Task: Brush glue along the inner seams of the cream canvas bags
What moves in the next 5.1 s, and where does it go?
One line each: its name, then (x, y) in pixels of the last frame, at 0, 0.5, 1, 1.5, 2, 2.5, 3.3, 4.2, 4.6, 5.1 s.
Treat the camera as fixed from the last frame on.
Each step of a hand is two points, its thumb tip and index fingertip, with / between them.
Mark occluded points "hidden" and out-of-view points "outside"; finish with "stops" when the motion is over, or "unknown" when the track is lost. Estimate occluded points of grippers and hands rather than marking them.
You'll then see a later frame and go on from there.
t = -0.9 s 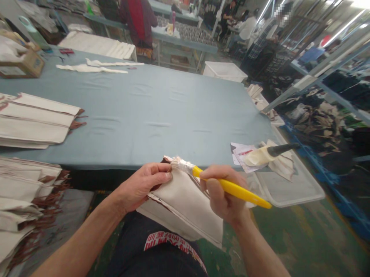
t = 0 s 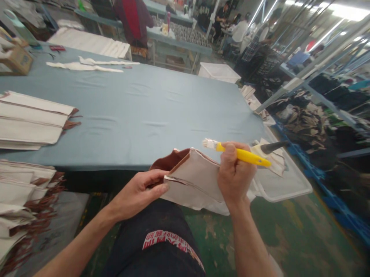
yellow-handled glue brush: (236, 153) (211, 163) (204, 168) (205, 176) (210, 175) (210, 174) (229, 174) (223, 150) (212, 148) (229, 168)
cream canvas bag with brown trim: (192, 179) (166, 180) (163, 171) (166, 179) (167, 176) (186, 187) (190, 191) (190, 175) (181, 177) (175, 168)
left hand: (172, 185)/(178, 183) (168, 178)/(172, 181) (162, 181)/(168, 181) (165, 180)/(172, 181) (167, 174)/(175, 172) (178, 167)/(185, 163) (180, 174)/(185, 165) (169, 190)/(177, 194) (171, 184)/(175, 194) (169, 181)/(171, 194)
right hand: (229, 145)/(221, 146) (213, 151)/(204, 161) (202, 159)/(194, 171) (208, 162)/(200, 174) (213, 164)/(203, 176) (200, 169)/(194, 175) (214, 168)/(208, 170) (220, 143)/(211, 146) (212, 143)/(204, 146) (230, 158)/(218, 167)

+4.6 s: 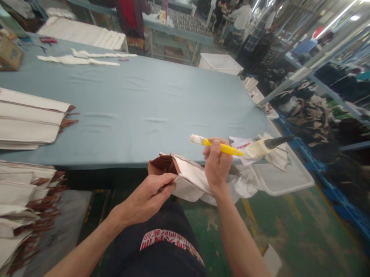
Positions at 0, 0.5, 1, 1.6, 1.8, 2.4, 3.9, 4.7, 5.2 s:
yellow-handled glue brush: (216, 145) (237, 168) (234, 181) (222, 188) (234, 181) (221, 176) (224, 166) (249, 183) (236, 170)
cream canvas bag with brown trim: (184, 176) (177, 167) (178, 164) (174, 164) (175, 165) (176, 166) (175, 173) (193, 187) (196, 192)
left hand: (174, 184)/(178, 194) (171, 180)/(174, 194) (178, 179)/(181, 187) (173, 182)/(177, 190) (173, 183)/(177, 189) (173, 184)/(180, 187) (174, 188)/(186, 188) (185, 173)/(193, 169) (189, 177)/(194, 170)
right hand: (217, 140)/(208, 143) (238, 157)/(224, 166) (226, 168)/(215, 176) (222, 172)/(211, 185) (224, 170)/(213, 183) (218, 161)/(212, 177) (217, 154)/(217, 169) (235, 173)/(225, 175) (233, 160)/(220, 170)

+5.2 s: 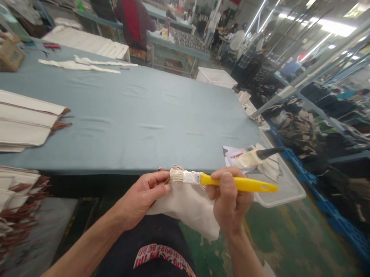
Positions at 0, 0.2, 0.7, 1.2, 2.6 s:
yellow-handled glue brush: (223, 182) (219, 174) (219, 168) (199, 191) (191, 173)
cream canvas bag with brown trim: (184, 203) (185, 202) (186, 213) (181, 212) (177, 210)
left hand: (177, 187)/(183, 179) (181, 191)/(186, 180) (175, 192)/(182, 180) (173, 188)/(178, 179) (170, 193)/(176, 185)
right hand: (219, 171)/(208, 180) (217, 166)/(207, 173) (212, 161)/(203, 167) (189, 187)/(185, 189) (185, 171)/(179, 168)

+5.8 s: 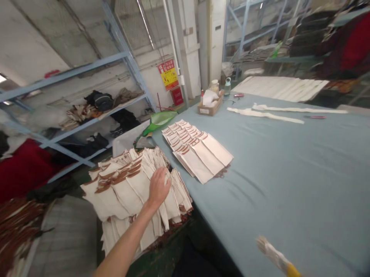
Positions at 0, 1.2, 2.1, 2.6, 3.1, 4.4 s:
cream canvas bag with brown trim: (169, 194) (169, 209) outside hidden hidden hidden
left hand: (170, 176)/(168, 167) (152, 194)/(154, 199) outside unknown

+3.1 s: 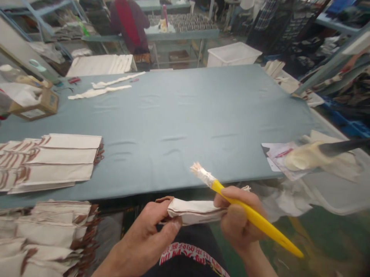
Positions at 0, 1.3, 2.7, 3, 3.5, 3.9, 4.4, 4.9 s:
yellow-handled glue brush: (243, 207) outside (226, 194) (222, 215) (229, 259) (225, 233) (231, 201) (229, 208)
cream canvas bag with brown trim: (197, 210) (192, 199) (187, 196) (188, 195) (186, 195) (187, 202) (192, 209) (191, 213)
left hand: (177, 217)/(182, 234) (183, 221)/(191, 236) (179, 213)/(188, 229) (181, 213)/(189, 225) (179, 217)/(188, 225) (178, 226)/(186, 242) (187, 215)/(191, 219) (185, 214)/(191, 201)
right hand: (231, 205)/(221, 195) (238, 271)/(222, 268) (220, 181)/(217, 198) (211, 201)/(209, 222) (211, 241)/(206, 247) (229, 208)/(217, 224) (233, 191)/(220, 201) (219, 204)/(208, 204)

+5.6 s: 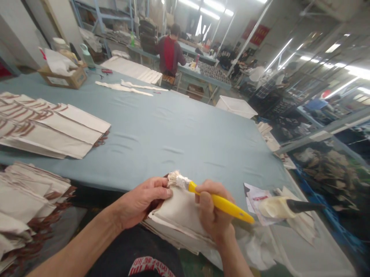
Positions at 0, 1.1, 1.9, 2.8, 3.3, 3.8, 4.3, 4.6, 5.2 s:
yellow-handled glue brush: (209, 198) (199, 220) (258, 181) (222, 213) (223, 233) (210, 233) (212, 215) (208, 210) (205, 194)
cream canvas bag with brown trim: (180, 217) (185, 198) (203, 195) (170, 202) (175, 193) (173, 193) (173, 191) (175, 188) (178, 188)
left hand: (180, 195)/(180, 199) (183, 197)/(181, 194) (175, 194)/(181, 197) (164, 207)/(169, 214) (165, 207)/(169, 217) (165, 208)/(170, 216) (165, 203)/(171, 208) (166, 200)/(172, 206) (165, 195)/(173, 200)
right hand: (203, 194)/(197, 197) (188, 205)/(181, 205) (247, 170)/(235, 169) (215, 199)/(208, 208) (216, 218)/(206, 227) (204, 213)/(197, 226) (213, 198)/(205, 210) (212, 194)/(203, 207) (211, 181)/(204, 190)

